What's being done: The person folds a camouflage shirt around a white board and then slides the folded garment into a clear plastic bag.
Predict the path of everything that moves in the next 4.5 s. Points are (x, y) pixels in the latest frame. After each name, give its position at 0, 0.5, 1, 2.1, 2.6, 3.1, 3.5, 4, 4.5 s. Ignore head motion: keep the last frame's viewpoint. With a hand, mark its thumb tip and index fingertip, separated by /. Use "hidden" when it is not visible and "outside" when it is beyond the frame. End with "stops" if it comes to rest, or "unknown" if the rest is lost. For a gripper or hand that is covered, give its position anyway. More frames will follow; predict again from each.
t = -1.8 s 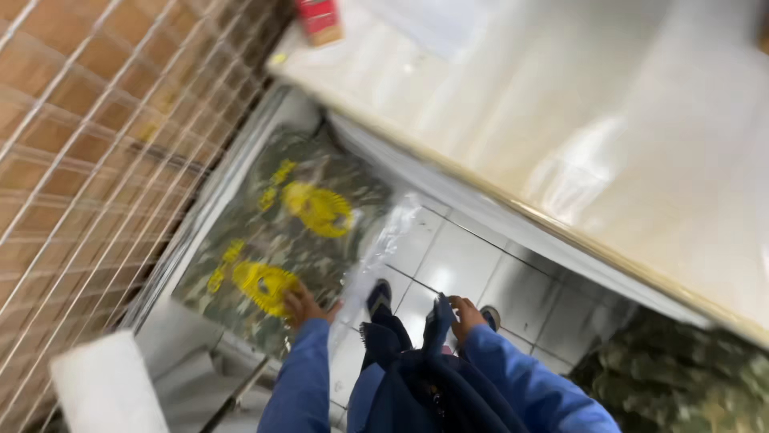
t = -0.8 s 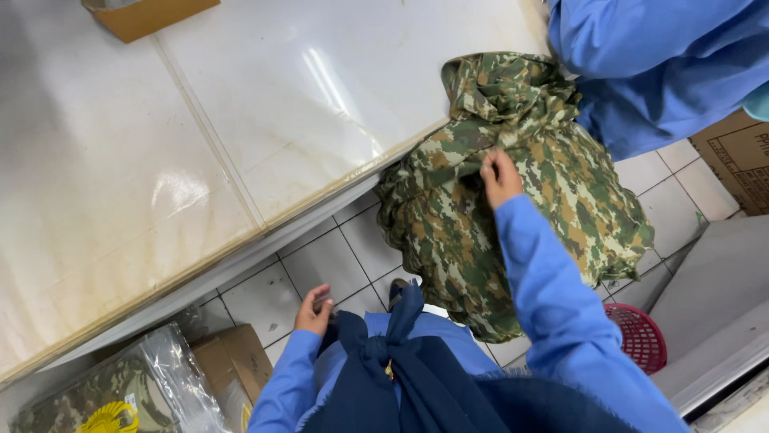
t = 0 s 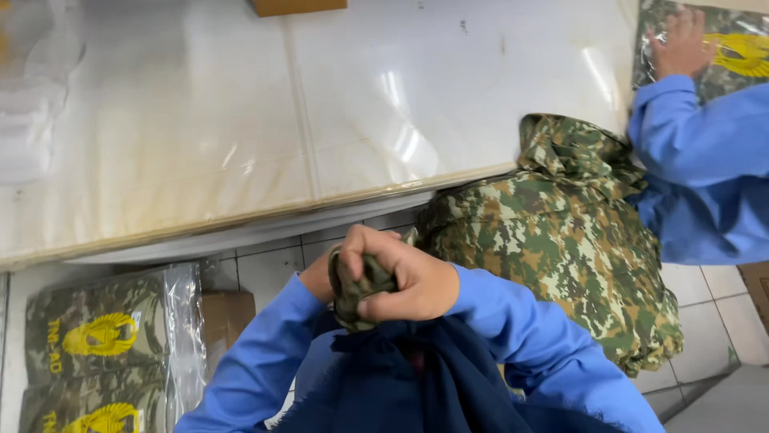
camouflage shirt: (367, 286) (266, 269) (288, 166) (295, 115) (284, 122) stops
left hand: (348, 223)/(359, 234) (99, 327)/(97, 341) (132, 95)/(120, 87) (152, 93)/(122, 80) (142, 111)/(109, 97) outside outside outside unknown
right hand: (350, 323)/(355, 292) (442, 258)/(427, 246) (454, 87)/(442, 61) (406, 34)/(424, 10) (387, 46)/(402, 20) outside outside outside outside

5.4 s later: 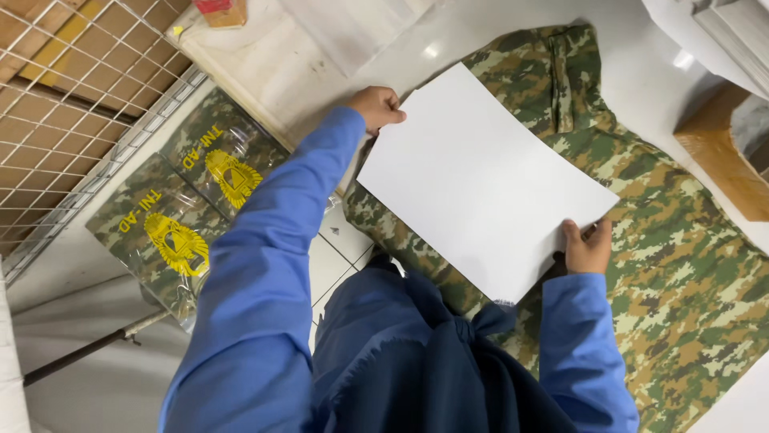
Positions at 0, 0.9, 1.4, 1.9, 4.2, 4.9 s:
camouflage shirt: (577, 223) (615, 204) (586, 262) (605, 274) (587, 266) (561, 270)
white board: (481, 183) (478, 170) (436, 218) (470, 105) stops
left hand: (406, 125)/(401, 120) (464, 151)/(469, 115) (434, 137)/(455, 108) (446, 137)/(448, 148) (554, 159)/(530, 161) (509, 256)/(540, 249)
right hand: (569, 222)/(593, 213) (538, 101)/(583, 80) (477, 270)/(475, 269) (755, 293)/outside (535, 247)/(534, 237) (566, 421)/(583, 425)

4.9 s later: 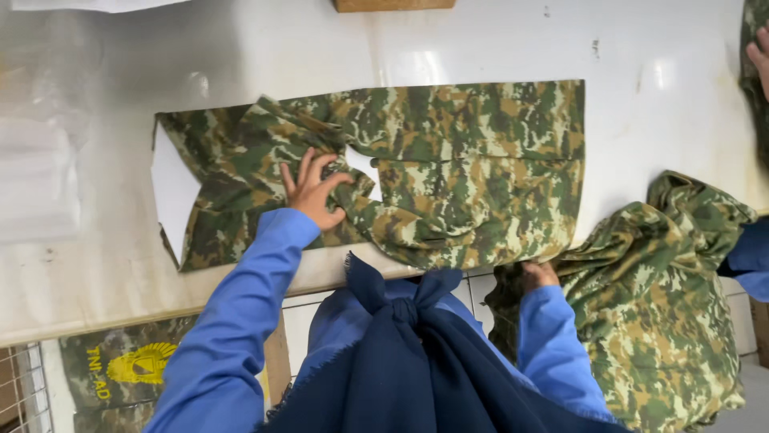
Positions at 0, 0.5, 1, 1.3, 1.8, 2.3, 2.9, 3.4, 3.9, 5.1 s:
camouflage shirt: (390, 180) (391, 165) (407, 160) (387, 161) (395, 152) (400, 160) (381, 151) (341, 152) (340, 181) (386, 154)
small clear plastic clip: hidden hidden hidden hidden hidden hidden (218, 176) (219, 178) (220, 181) (235, 179)
left hand: (341, 216)/(353, 189) (338, 169)/(321, 163) (227, 172)/(219, 174) (226, 181)/(219, 182) (238, 196)/(224, 192) (241, 198)/(225, 197) (246, 184)/(235, 175) (249, 188)/(237, 183) (245, 187)/(226, 179) (235, 189)/(232, 190)
right hand: (525, 259)/(541, 248) (542, 152)/(548, 129) (329, 168)/(316, 156) (217, 189)/(222, 182) (246, 137)/(249, 117) outside (212, 175)/(206, 171) (200, 186)/(214, 179) (227, 173)/(224, 178) (317, 125)/(323, 102)

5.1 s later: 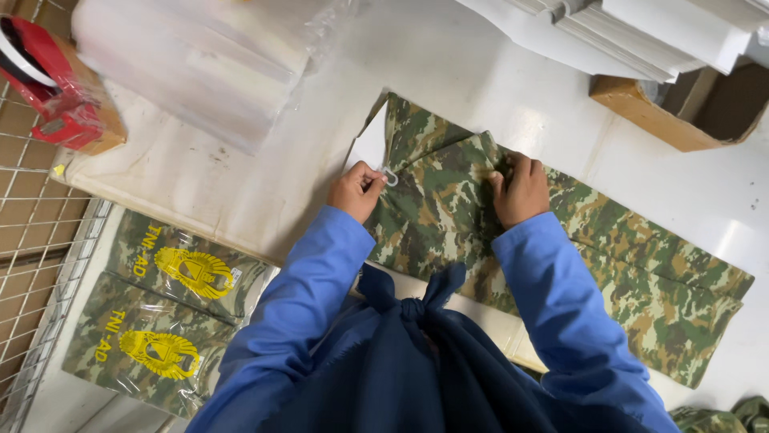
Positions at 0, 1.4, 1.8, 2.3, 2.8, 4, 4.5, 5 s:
camouflage shirt: (547, 247) (545, 250) (477, 228) (474, 208) (472, 214) (468, 219) (505, 227) (528, 254)
white board: (369, 142) (533, 175) (426, 135) (420, 112) hidden (481, 123) (543, 125) (602, 329)
small clear plastic clip: (389, 178) (527, 191) hidden hidden hidden hidden hidden hidden
left hand: (385, 186)/(380, 185) (575, 263)/(560, 273) (417, 235)/(420, 225) (435, 191)/(410, 189) (424, 111)/(404, 104) (426, 131)/(410, 124) (455, 147)/(441, 132) (528, 361)/(565, 357)
right hand: (492, 177)/(509, 162) (636, 185)/(653, 156) (536, 141)/(537, 132) (543, 120)/(541, 122) (543, 135)/(541, 128) (537, 157)/(552, 146) (618, 172)/(624, 157) (633, 278)/(629, 281)

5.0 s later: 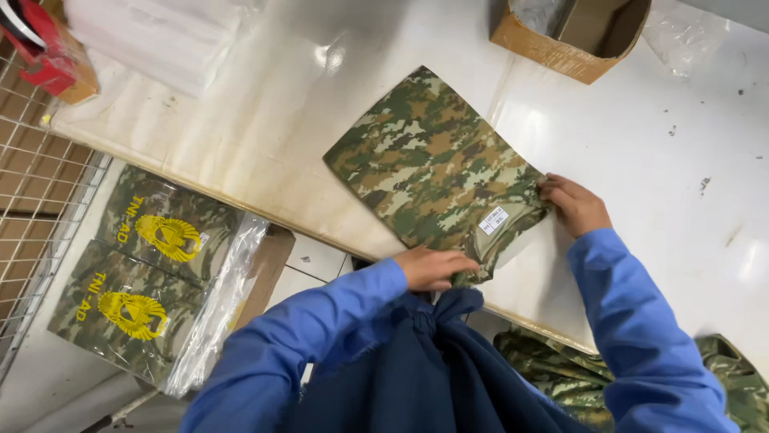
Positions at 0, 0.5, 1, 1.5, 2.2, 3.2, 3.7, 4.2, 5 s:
camouflage shirt: (439, 174) (465, 176) (462, 187) stops
white board: (519, 247) hidden hidden hidden hidden (553, 245) stops
clear plastic bag with yellow emblem: (168, 36) (168, 36) outside (233, 63) (359, 144) (354, 135) (353, 138) (365, 47) (358, 67)
left hand: (445, 279)/(474, 266) (374, 186)/(367, 169) (204, 32)/(195, 34) (308, 89)/(306, 98) (343, 174)/(333, 134) (429, 204)/(422, 202) (367, 169)/(370, 172) (366, 115)/(367, 88) (374, 136)/(385, 124)
right hand: (546, 195)/(541, 197) (436, 179)/(443, 154) (423, 198)/(452, 166) (364, 174)/(394, 149) (466, 210)/(465, 204) (426, 198)/(429, 206) (429, 202)/(430, 210) (374, 128)/(371, 122) (447, 151)/(448, 150)

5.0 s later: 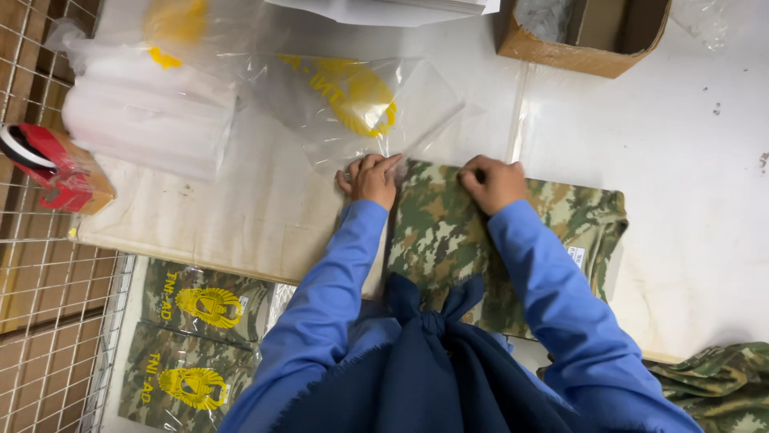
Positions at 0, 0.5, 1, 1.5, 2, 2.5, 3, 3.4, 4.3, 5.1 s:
camouflage shirt: (499, 247) (499, 247) (488, 213) (472, 198) (393, 223) (393, 223) (393, 223) (393, 223) (421, 186) (421, 219)
white board: (615, 271) (593, 287) (568, 305) (560, 288) hidden hidden hidden hidden hidden hidden
clear plastic bag with yellow emblem: (361, 106) (375, 109) (378, 109) (371, 123) (391, 76) (401, 131) (396, 105) (390, 82) (431, 184) (434, 217)
left hand: (392, 176)/(402, 162) (357, 203)/(345, 173) (360, 197)/(343, 196) (382, 211)/(370, 218) (350, 140)/(344, 142) (342, 226)/(337, 229) (340, 195)/(338, 201) (341, 177)/(341, 183) (358, 309)/(357, 311) (372, 351)/(365, 337)
right hand: (473, 178)/(473, 177) (505, 151)/(509, 156) (405, 233)/(389, 210) (390, 216)/(382, 185) (484, 121)/(496, 124) (483, 225)/(494, 227) (480, 188)/(486, 191) (481, 163)/(480, 162) (502, 309)/(509, 314) (512, 357)/(503, 340)

